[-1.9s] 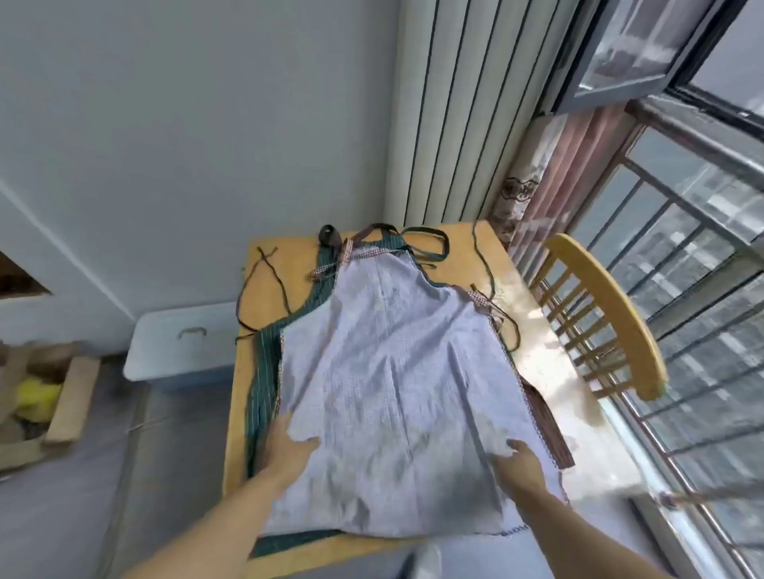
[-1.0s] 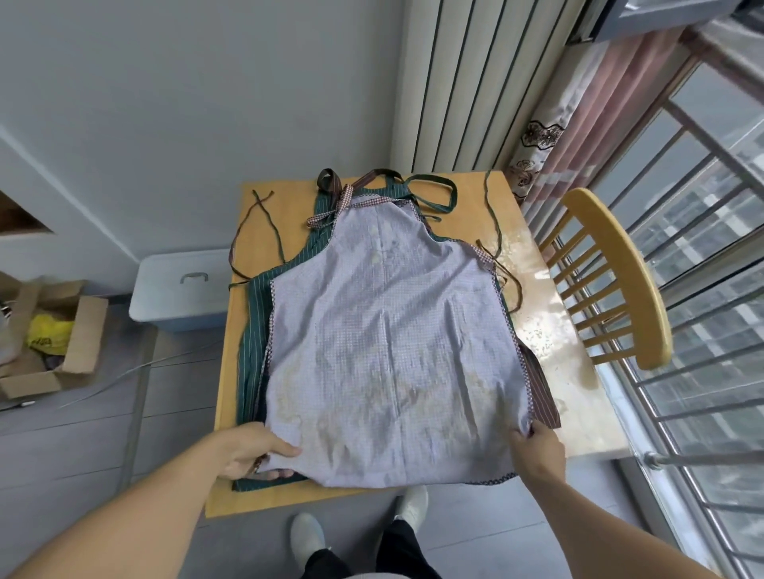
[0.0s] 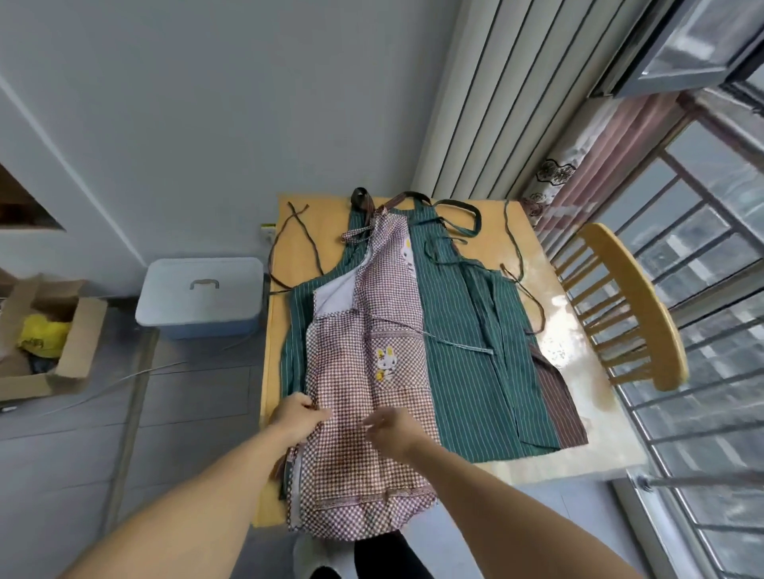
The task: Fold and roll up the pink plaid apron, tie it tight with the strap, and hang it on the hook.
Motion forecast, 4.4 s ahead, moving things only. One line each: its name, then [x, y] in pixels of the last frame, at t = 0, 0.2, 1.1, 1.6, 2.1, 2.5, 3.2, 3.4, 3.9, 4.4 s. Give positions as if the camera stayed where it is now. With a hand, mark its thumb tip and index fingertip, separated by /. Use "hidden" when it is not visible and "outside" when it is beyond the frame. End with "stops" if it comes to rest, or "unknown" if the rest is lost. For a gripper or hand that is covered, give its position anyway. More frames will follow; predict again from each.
pink plaid apron: [370, 370] [372, 369] [377, 346] [375, 348] [372, 333] [368, 343] [366, 368] [367, 374] [374, 380] [377, 383]
left hand: [332, 411]/[314, 405] [328, 380]/[317, 374] [352, 285]/[352, 294] [253, 262]/[201, 259] [338, 274]/[348, 283] [263, 264]/[206, 257] [337, 462]/[331, 449] [327, 468]/[325, 465] [341, 492]/[328, 489] [321, 471]/[318, 484]
right hand: [370, 435]/[365, 428] [424, 378]/[424, 358] [401, 336]/[406, 341] [407, 338]/[408, 343] [339, 258]/[335, 246] [413, 371]/[436, 345] [419, 495]/[428, 488] [431, 523]/[430, 522] [457, 487]/[460, 482] [454, 517]/[454, 514]

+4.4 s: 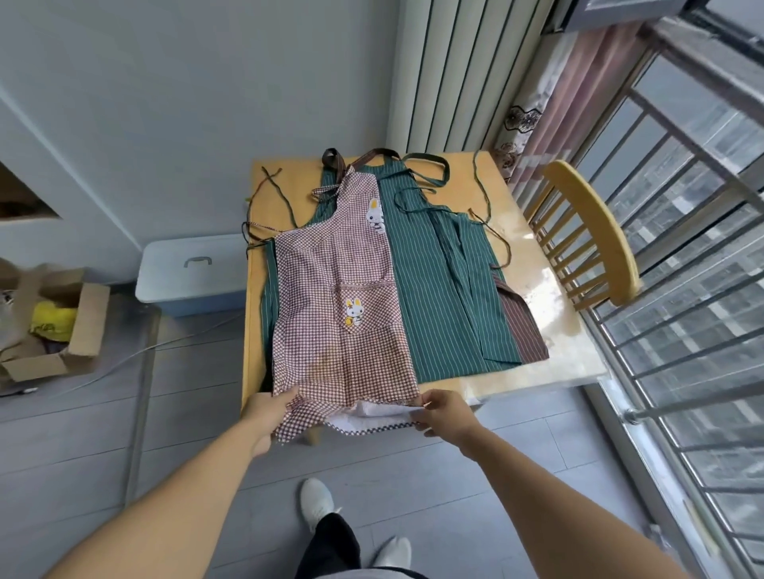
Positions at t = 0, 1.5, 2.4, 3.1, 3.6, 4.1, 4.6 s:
pink plaid apron: [343, 308] [347, 315] [321, 320] [314, 312] [313, 306] [315, 286] [310, 291]
left hand: [297, 388]/[296, 401] [305, 426]/[303, 429] [331, 320]/[323, 344] [296, 309]/[297, 313] [310, 260]/[306, 259] [322, 209]/[320, 227] [267, 213]/[243, 210]
right hand: [415, 414]/[416, 412] [412, 430]/[424, 428] [324, 453]/[309, 440] [336, 314]/[348, 303] [341, 258]/[356, 262] [330, 214]/[330, 206] [316, 214]/[335, 202]

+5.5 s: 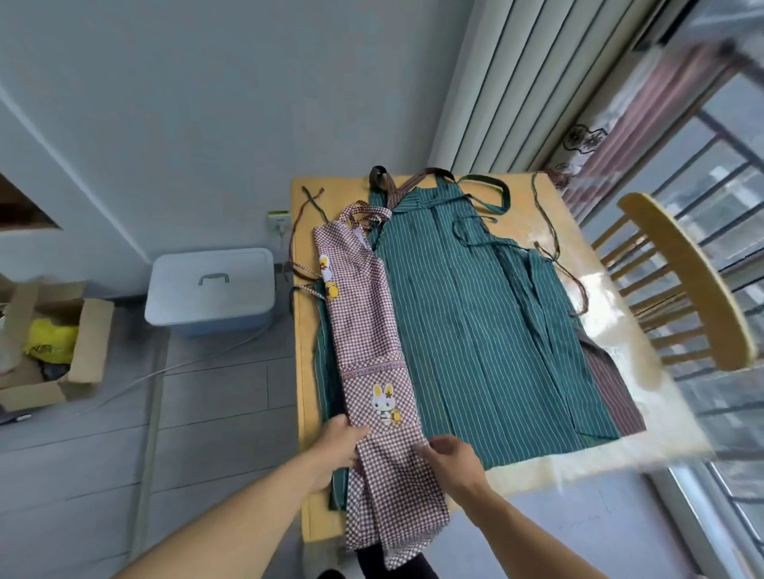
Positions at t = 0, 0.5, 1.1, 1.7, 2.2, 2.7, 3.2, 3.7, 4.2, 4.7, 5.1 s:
pink plaid apron: [372, 376] [372, 391] [369, 385] [373, 402] [371, 400] [361, 354] [358, 359] [406, 361] [404, 374] [433, 392] [432, 371]
left hand: [366, 425]/[369, 427] [360, 445]/[371, 446] [367, 436]/[382, 399] [392, 451]/[398, 437] [364, 394]/[359, 389] [333, 303]/[334, 304] [332, 307]/[318, 309] [380, 363]/[337, 351] [345, 386]/[331, 392] [316, 409]/[327, 406] [456, 401]/[461, 433]
right hand: [415, 444]/[421, 451] [409, 549]/[412, 538] [420, 509]/[415, 495] [407, 395]/[398, 393] [405, 382]/[412, 396] [372, 282]/[371, 293] [354, 302]/[360, 307] [418, 296]/[421, 302] [408, 414]/[416, 414] [474, 447]/[486, 435] [478, 398]/[471, 381]

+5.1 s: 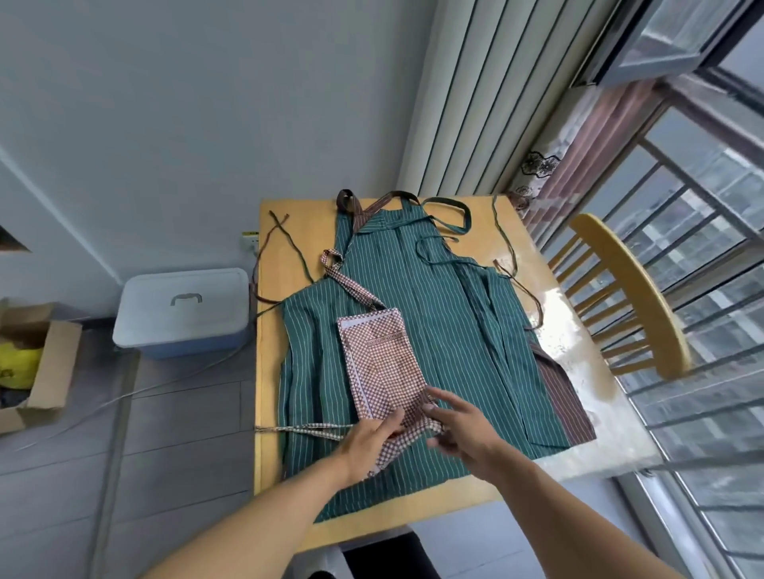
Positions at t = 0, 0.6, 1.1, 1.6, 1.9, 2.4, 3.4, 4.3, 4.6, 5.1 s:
pink plaid apron: [384, 384] [396, 362] [382, 356] [386, 358] [388, 354] [389, 350] [382, 351] [387, 396] [386, 394] [393, 382]
left hand: [404, 412]/[412, 445] [389, 350]/[385, 351] [362, 326]/[340, 329] [350, 335]/[343, 327] [358, 325]/[355, 323] [358, 321]/[360, 324] [389, 370]/[384, 348] [367, 388]/[359, 386] [358, 386]/[348, 375] [393, 380]/[389, 368]
right hand: [428, 409]/[422, 394] [418, 366]/[425, 368] [400, 344]/[402, 338] [395, 338]/[410, 336] [386, 324]/[387, 324] [385, 313]/[384, 325] [415, 387]/[380, 359] [415, 382]/[421, 386] [408, 377]/[418, 374] [408, 366]/[402, 356]

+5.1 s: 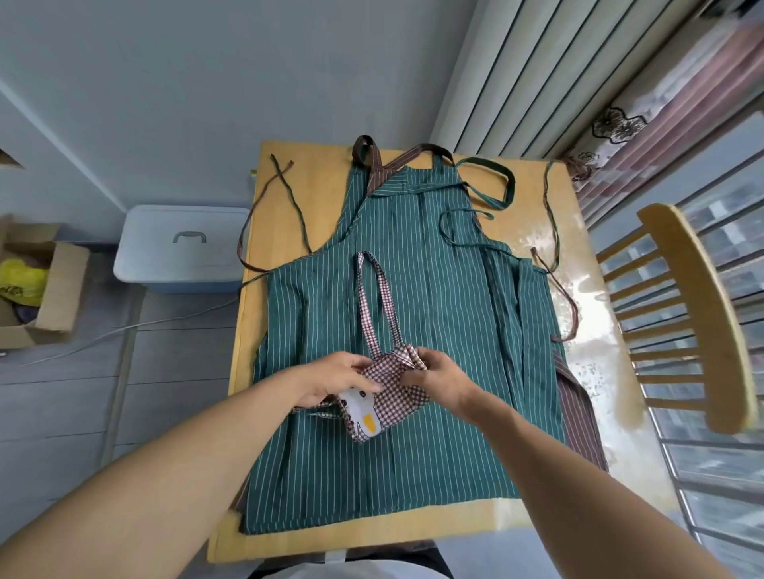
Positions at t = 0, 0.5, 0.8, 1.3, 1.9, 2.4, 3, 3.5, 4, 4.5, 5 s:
pink plaid apron: [382, 394] [401, 360] [387, 358] [382, 365] [410, 326] [513, 312] [563, 301] [545, 324] [512, 336] [519, 325] [525, 290]
left hand: [381, 392]/[381, 372] [395, 349]/[391, 349] [389, 342]/[373, 352] [350, 334]/[355, 330] [408, 319]/[399, 299] [522, 322]/[517, 310] [567, 308]/[567, 297] [548, 323]/[541, 328] [504, 336]/[506, 340] [540, 321]/[541, 327] [517, 290]/[506, 287]
right hand: [402, 380]/[397, 364] [408, 348]/[419, 341] [394, 377]/[410, 322] [396, 360]/[404, 356] [427, 306]/[416, 316] [526, 315]/[519, 300] [560, 334]/[524, 337] [539, 347]/[534, 364] [534, 288]/[525, 314] [534, 300]/[529, 316] [539, 339]/[554, 332]

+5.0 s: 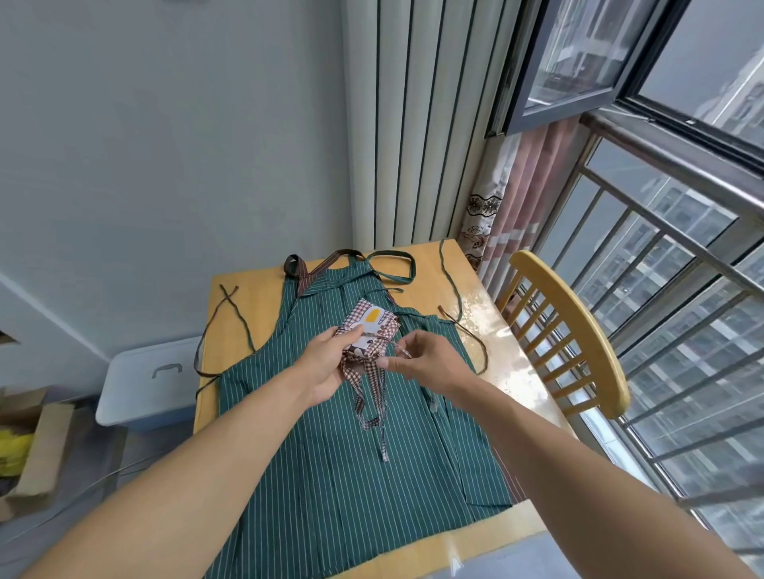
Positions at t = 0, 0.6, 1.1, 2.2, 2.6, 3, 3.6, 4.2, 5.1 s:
pink plaid apron: [369, 332] [375, 343] [379, 373] [375, 389] [386, 378] [371, 337] [364, 327] [390, 416] [367, 351]
left hand: [364, 333]/[365, 335] [371, 354]/[370, 344] [374, 378]/[372, 341] [375, 388]/[373, 360] [375, 381]/[385, 351] [363, 347]/[367, 334] [346, 334]/[357, 333] [376, 413]/[377, 389] [358, 365]/[361, 355]
right hand: [375, 361]/[397, 356] [409, 314]/[408, 340] [415, 302]/[411, 323] [365, 355]/[398, 352] [370, 344]/[376, 354] [386, 353]/[377, 355] [393, 366]/[392, 388] [378, 370]/[400, 381] [394, 357]/[395, 379]

